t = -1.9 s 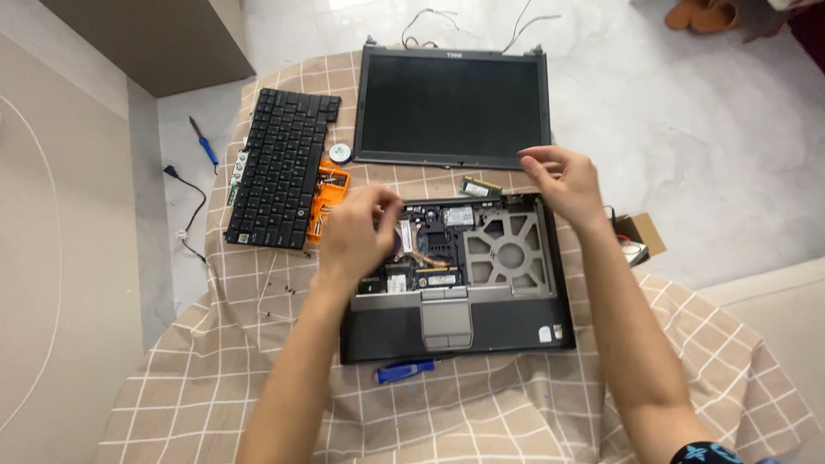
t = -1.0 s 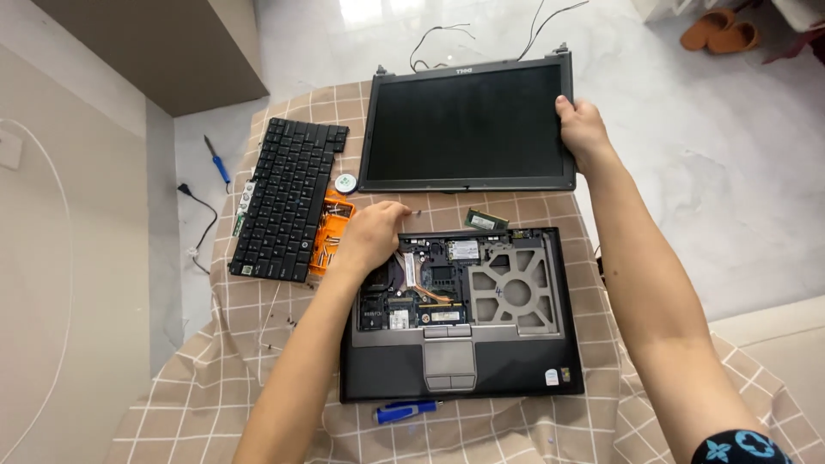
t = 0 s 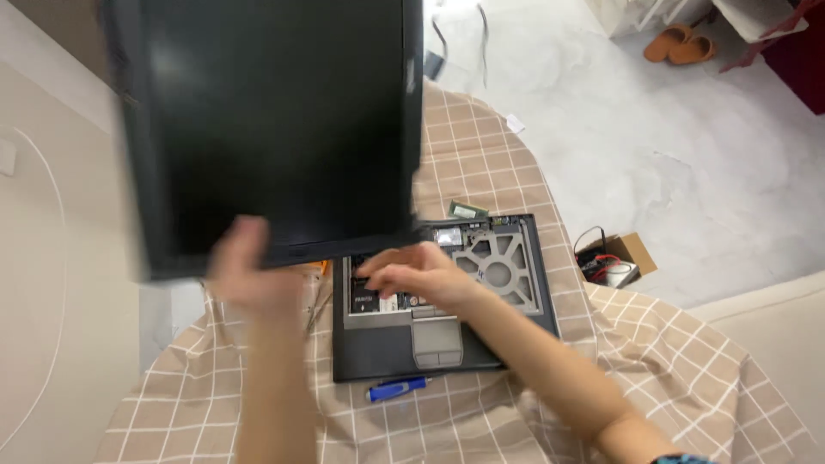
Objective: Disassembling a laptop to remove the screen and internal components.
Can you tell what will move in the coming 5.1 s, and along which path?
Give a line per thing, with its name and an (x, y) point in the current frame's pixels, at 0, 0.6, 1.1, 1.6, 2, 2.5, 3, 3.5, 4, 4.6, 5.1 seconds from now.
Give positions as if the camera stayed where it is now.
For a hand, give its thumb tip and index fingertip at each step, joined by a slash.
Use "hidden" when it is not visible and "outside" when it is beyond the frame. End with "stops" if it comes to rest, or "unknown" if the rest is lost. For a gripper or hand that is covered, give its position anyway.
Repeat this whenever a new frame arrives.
Dell laptop screen: (273, 110) (193, 150) (136, 154) (164, 159) (170, 160) (180, 164) (197, 167) (216, 170) (229, 176) (370, 207) (404, 191)
left hand: (263, 229)/(263, 217) (96, 256)/(106, 208) (71, 274)/(78, 229) (85, 271)/(96, 233) (85, 268)/(97, 228) (97, 264)/(110, 230) (112, 264)/(122, 230) (124, 259)/(136, 223) (120, 265)/(134, 233) (233, 232)/(240, 206) (315, 229)/(306, 211)
right hand: (384, 273)/(369, 261) (427, 224)/(424, 222) (428, 218)/(426, 218) (435, 218)/(422, 208) (434, 217)/(428, 211) (421, 192)/(424, 197) (336, 232)/(339, 232) (407, 222)/(404, 219) (352, 214)/(353, 207) (539, 195)/(516, 194) (536, 212)/(522, 215)

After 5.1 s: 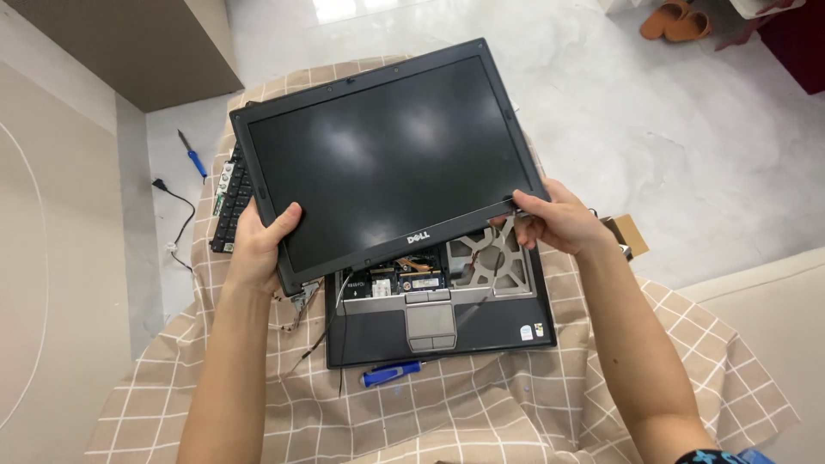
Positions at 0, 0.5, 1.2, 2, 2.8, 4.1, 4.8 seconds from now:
Dell laptop screen: (387, 165) (411, 149) (348, 138) (357, 155) (429, 146) (436, 155) (427, 158)
left hand: (297, 204)/(289, 186) (293, 208)/(278, 172) (211, 217)/(189, 167) (219, 220)/(203, 175) (296, 183)/(291, 148) (333, 186)/(323, 174) (327, 189)/(321, 181)
right hand: (523, 190)/(510, 193) (536, 197)/(521, 175) (503, 223)/(504, 174) (560, 179)/(478, 234) (607, 168)/(547, 221) (584, 148)/(544, 127) (560, 166)/(543, 144)

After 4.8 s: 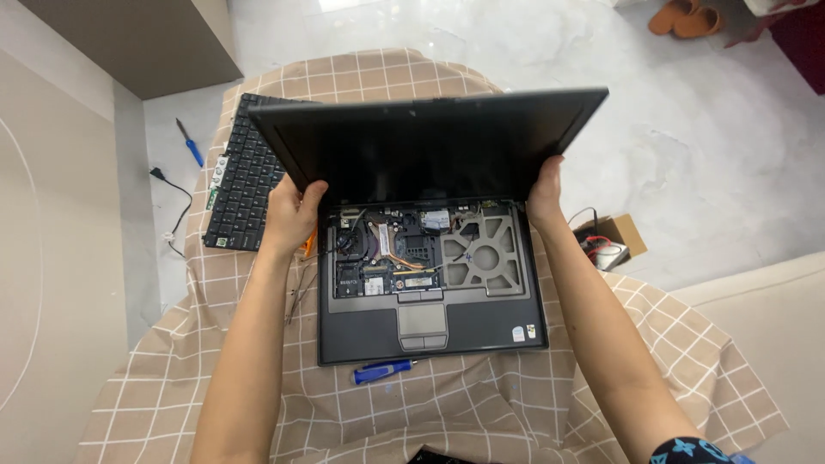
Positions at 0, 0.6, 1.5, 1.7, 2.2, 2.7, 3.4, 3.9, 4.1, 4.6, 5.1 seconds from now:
Dell laptop screen: (425, 152) (418, 145) (407, 139) (407, 137) (415, 144) (420, 151) (415, 150) (428, 155) (420, 150) (420, 163) (416, 164)
left hand: (321, 183)/(315, 175) (316, 183)/(316, 170) (306, 178)/(307, 165) (307, 181)/(307, 167) (313, 181)/(311, 171) (315, 188)/(310, 172) (311, 188)/(309, 165) (360, 60)/(312, 72) (369, 66)/(356, 67) (371, 81)/(357, 68) (358, 77)/(354, 87)
right hand: (561, 163)/(545, 140) (568, 150)/(535, 123) (524, 201)/(517, 184) (513, 194)/(515, 179) (523, 201)/(515, 193) (514, 198)/(516, 188) (566, 152)/(524, 139) (569, 158)/(530, 152) (630, 139)/(569, 134) (510, 40)/(519, 28) (582, 48)/(553, 72)

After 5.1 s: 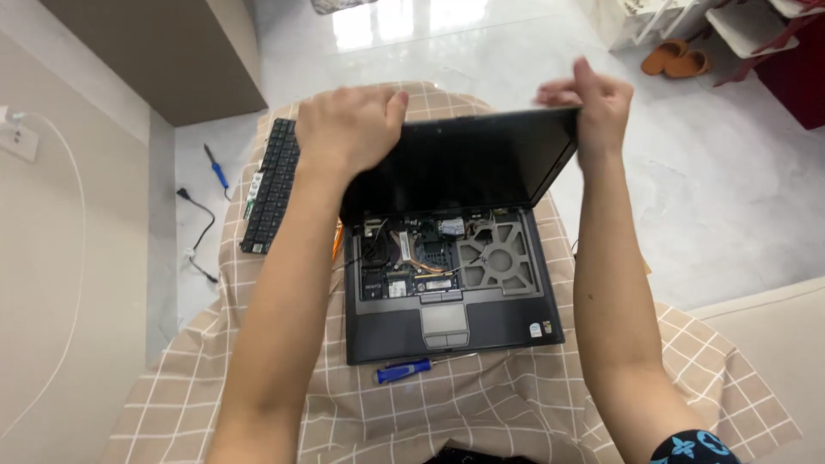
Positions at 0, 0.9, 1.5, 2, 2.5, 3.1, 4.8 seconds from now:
Dell laptop screen: (441, 165) (432, 168) (434, 169) (438, 171) (444, 168) (447, 166) (411, 159)
left hand: (398, 89)/(390, 100) (290, 175)/(332, 183) (310, 182)/(332, 187) (352, 222)/(346, 202) (355, 220)/(347, 205) (359, 219)/(347, 202) (223, 205)/(155, 94)
right hand: (581, 70)/(557, 91) (574, 146)/(539, 141) (567, 167)/(529, 171) (570, 163)/(531, 163) (571, 163)/(534, 159) (508, 218)/(517, 202) unknown

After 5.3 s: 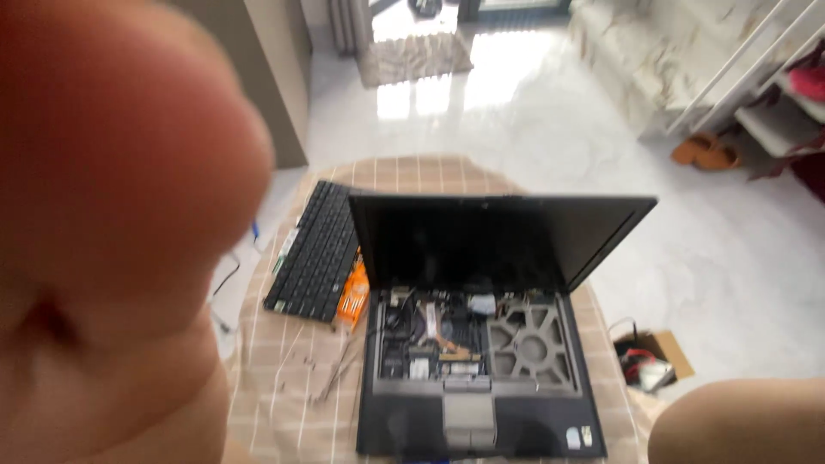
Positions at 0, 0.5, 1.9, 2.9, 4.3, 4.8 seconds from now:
Dell laptop screen: (483, 242) (483, 242) (492, 218) (481, 217) (488, 196) (484, 210)
open laptop base: (476, 369) (476, 369) (476, 369) (472, 331) (482, 311) (481, 319)
left hand: (266, 193)/(208, 86) (265, 205)/(193, 108) (349, 222)/(374, 247) (353, 237)/(382, 252) (383, 235)/(383, 208) (388, 247)/(383, 228)

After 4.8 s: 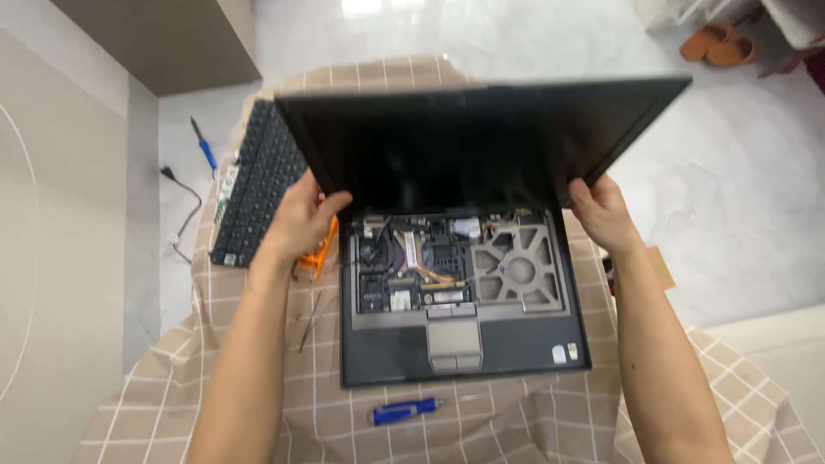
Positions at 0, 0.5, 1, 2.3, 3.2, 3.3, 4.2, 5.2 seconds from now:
Dell laptop screen: (467, 150) (458, 146) (455, 152) (454, 154) (471, 171) (457, 177) (433, 160) (454, 151)
left hand: (347, 200)/(339, 177) (340, 198)/(334, 184) (333, 203)/(331, 189) (333, 206)/(332, 185) (436, 144)/(354, 34) (632, 171)/(563, 139) (597, 105)/(589, 81) (328, 176)/(311, 131)
right hand: (572, 175)/(563, 180) (562, 187)/(553, 183) (565, 183)/(554, 175) (558, 215)/(554, 207) (553, 210)/(562, 210) (548, 212)/(557, 207) (563, 209)/(557, 202) (557, 206)/(560, 196)

